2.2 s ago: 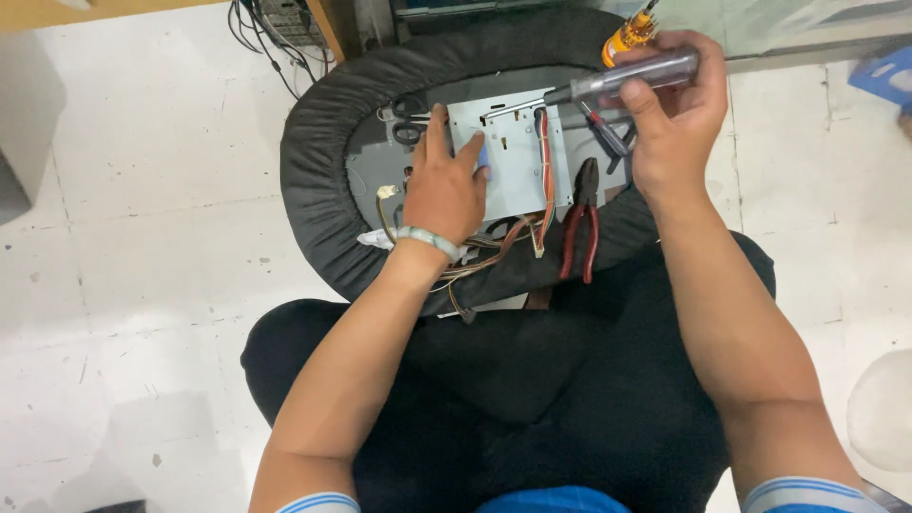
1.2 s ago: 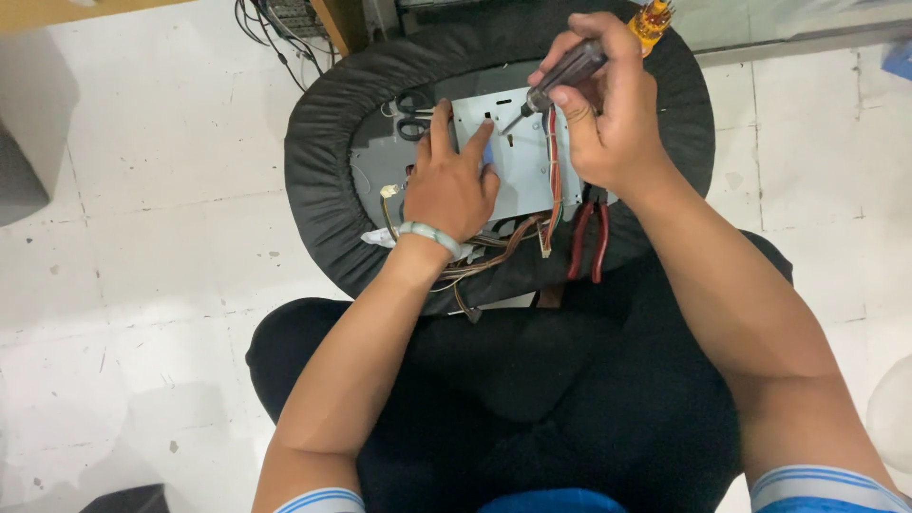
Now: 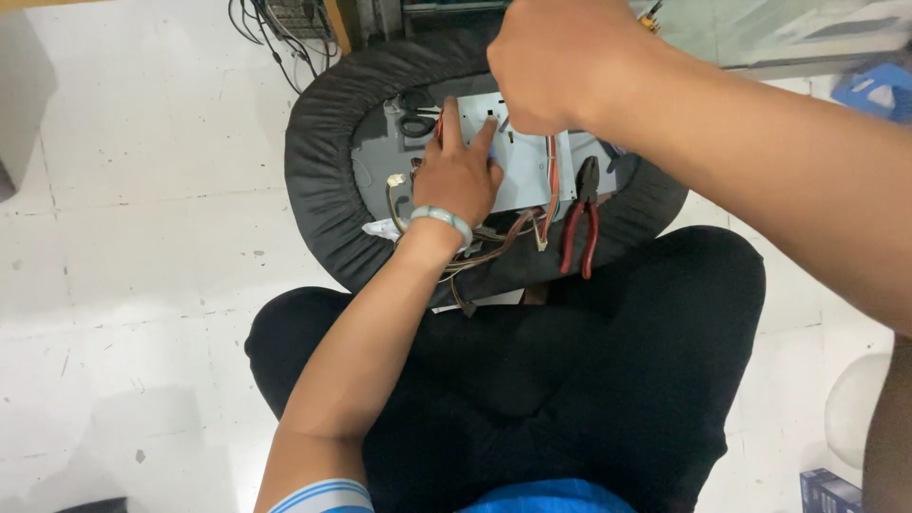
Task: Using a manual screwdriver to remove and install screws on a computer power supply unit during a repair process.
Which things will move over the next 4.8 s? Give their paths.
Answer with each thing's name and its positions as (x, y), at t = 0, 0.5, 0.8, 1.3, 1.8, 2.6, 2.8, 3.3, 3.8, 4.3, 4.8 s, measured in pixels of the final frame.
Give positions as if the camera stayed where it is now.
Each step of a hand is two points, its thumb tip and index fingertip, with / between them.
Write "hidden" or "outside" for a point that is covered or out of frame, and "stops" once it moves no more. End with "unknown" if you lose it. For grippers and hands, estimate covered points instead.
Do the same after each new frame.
large screwdriver with dark translucent handle: (506, 123) (506, 123) (506, 124) hidden hidden hidden hidden (530, 88) (546, 93) (535, 109) (586, 87)
left hand: (493, 166)/(490, 121) (496, 161)/(493, 112) (499, 162)/(493, 117) (496, 162)/(495, 117) (499, 159)/(486, 134) (505, 140)/(492, 109) (543, 127)/(529, 99) (523, 113)/(509, 112) (505, 116)/(527, 102) (532, 115)/(537, 90) (522, 114)/(531, 102)
right hand: (551, 81)/(564, 107) (522, 110)/(533, 117) (539, 93)/(550, 107) (533, 104)/(538, 111) (513, 115)/(502, 101) (544, 99)/(553, 116) (545, 97)/(558, 119) (557, 77)/(520, 62) (550, 83)/(568, 67) (571, 109)/(569, 100) (555, 112)/(559, 114)

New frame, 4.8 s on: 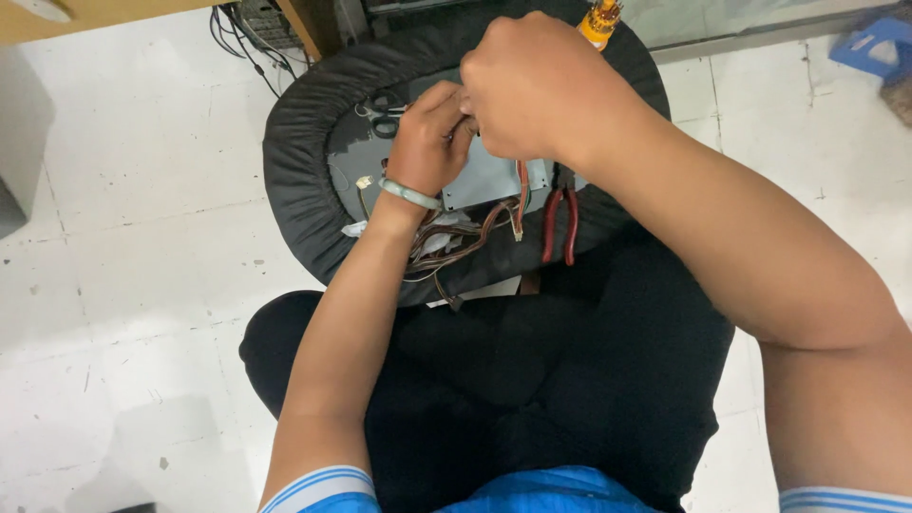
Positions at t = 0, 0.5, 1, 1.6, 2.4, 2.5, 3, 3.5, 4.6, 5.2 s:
large screwdriver with dark translucent handle: (532, 80) (584, 52) (639, 22) (599, 65) (595, 63) (595, 63) (590, 65) (583, 67) (613, 117) (610, 118)
left hand: (475, 111)/(484, 99) (476, 112)/(486, 86) (393, 69)/(402, 27) (321, 142)/(320, 143) (308, 149)/(317, 153) (310, 145)/(318, 152) (359, 176)/(363, 177) (352, 171)/(359, 173) (517, 143)/(516, 131) (530, 152)/(527, 141)
right hand: (504, 108)/(509, 109) (497, 113)/(472, 88) (693, 36)/(696, 23) (558, 132)/(567, 108) (565, 84)/(564, 87) (565, 84)/(564, 87) (564, 88)/(561, 96) (558, 92)/(560, 95) (530, 148)/(525, 143) (526, 156)/(524, 147)

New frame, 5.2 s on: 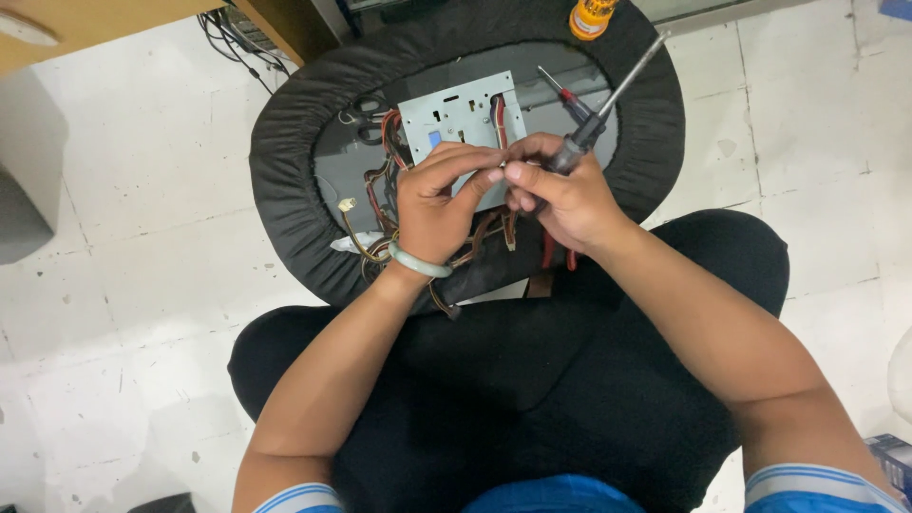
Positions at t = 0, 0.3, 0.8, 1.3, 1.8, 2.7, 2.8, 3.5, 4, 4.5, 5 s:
large screwdriver with dark translucent handle: (596, 123) (604, 97) (543, 108) (567, 72) (531, 143) (513, 98) (511, 100) (507, 92) (532, 79) (506, 95) (504, 102)
small silver screw: (502, 165) (490, 155) (432, 127) (468, 150) (491, 158) hidden hidden hidden hidden hidden hidden
left hand: (506, 167)/(501, 156) (494, 159)/(485, 144) (428, 129)/(430, 110) (465, 154)/(454, 118) (486, 158)/(475, 118) (440, 162)/(415, 119) stops
right hand: (505, 168)/(504, 158) (523, 138)/(525, 130) (555, 132)/(554, 135) (549, 102)/(558, 102) (491, 161)/(495, 150) (526, 114)/(532, 101) (526, 117)/(532, 106) (517, 119)/(543, 114) (533, 104)/(531, 95) (520, 117)/(545, 114) (516, 123)/(519, 98)

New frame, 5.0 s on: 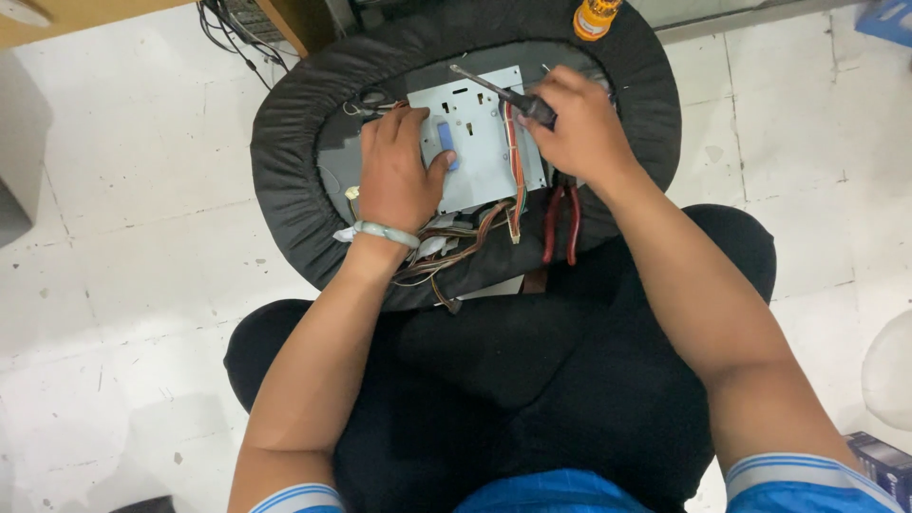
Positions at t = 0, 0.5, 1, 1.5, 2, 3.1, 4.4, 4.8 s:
right hand: (523, 118)/(526, 93) (538, 121)/(535, 100) (534, 120)/(535, 108) (534, 118)/(532, 111) (535, 119)/(538, 114) (527, 116)/(549, 109) (533, 127)/(533, 97) (533, 121)/(527, 98)

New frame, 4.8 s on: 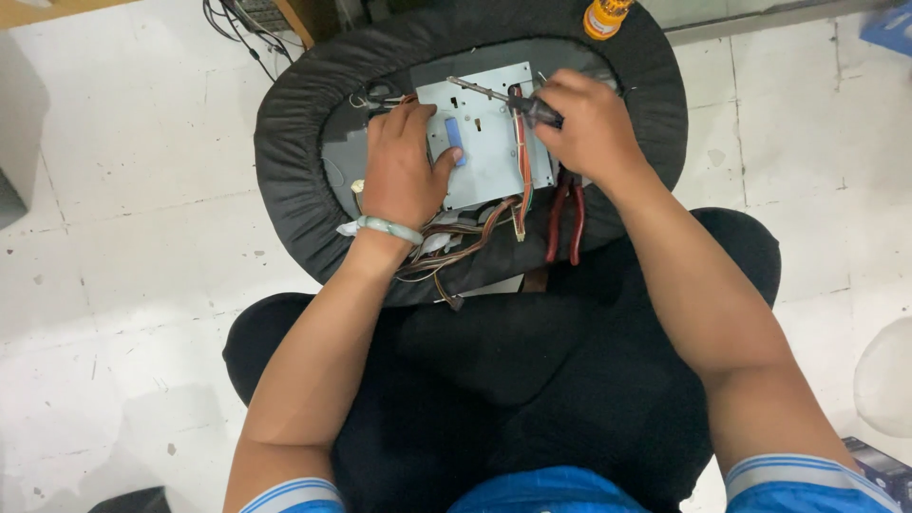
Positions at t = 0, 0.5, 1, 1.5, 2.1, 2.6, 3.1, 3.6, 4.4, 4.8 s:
large screwdriver with dark translucent handle: (514, 101) (520, 91) (520, 88) (522, 82) (521, 89) (513, 94) (514, 95) (520, 87) (512, 107) (515, 110)
right hand: (542, 119)/(536, 95) (542, 112)/(546, 103) (541, 116)/(547, 111) (524, 117)/(554, 113) (540, 114)/(542, 108) (541, 117)/(542, 100) (543, 116)/(544, 100) (527, 112)/(558, 106) (544, 124)/(550, 106) (541, 126)/(546, 111)

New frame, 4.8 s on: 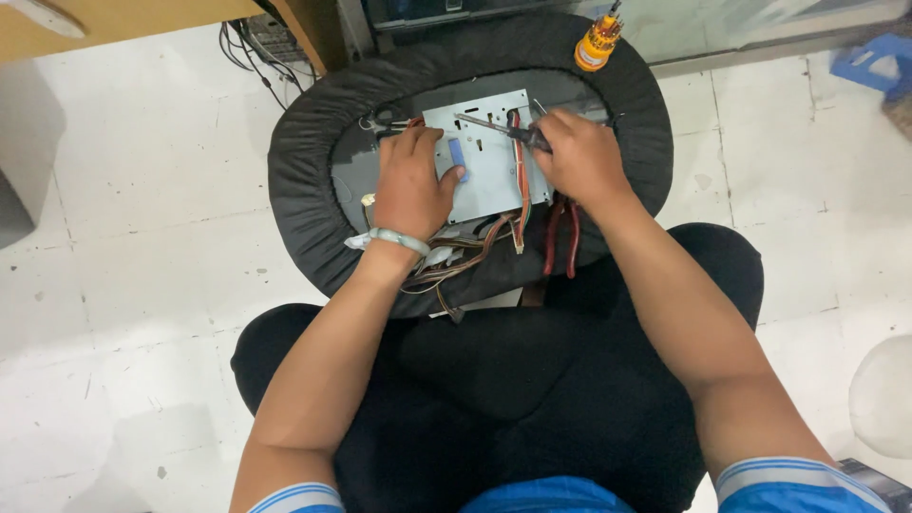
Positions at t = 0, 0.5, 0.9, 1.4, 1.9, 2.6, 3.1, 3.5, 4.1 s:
large screwdriver with dark translucent handle: (514, 133) (518, 128) (510, 131) (623, 52) (636, 79) (597, 99) (589, 110) (563, 111) (540, 131)
left hand: (458, 172)/(440, 135) (459, 169)/(439, 134) (457, 169)/(439, 135) (459, 169)/(441, 135) (455, 168)/(444, 137) (469, 178)/(448, 143) (469, 178)/(446, 145) (479, 189)/(443, 140) (482, 187)/(451, 138)
right hand: (539, 147)/(543, 133) (541, 141)/(539, 127) (537, 150)/(542, 132) (628, 94)/(647, 53) (685, 64)/(715, 24) (614, 100)/(641, 54) (585, 116)/(613, 80) (620, 99)/(610, 96) (586, 116)/(593, 130)

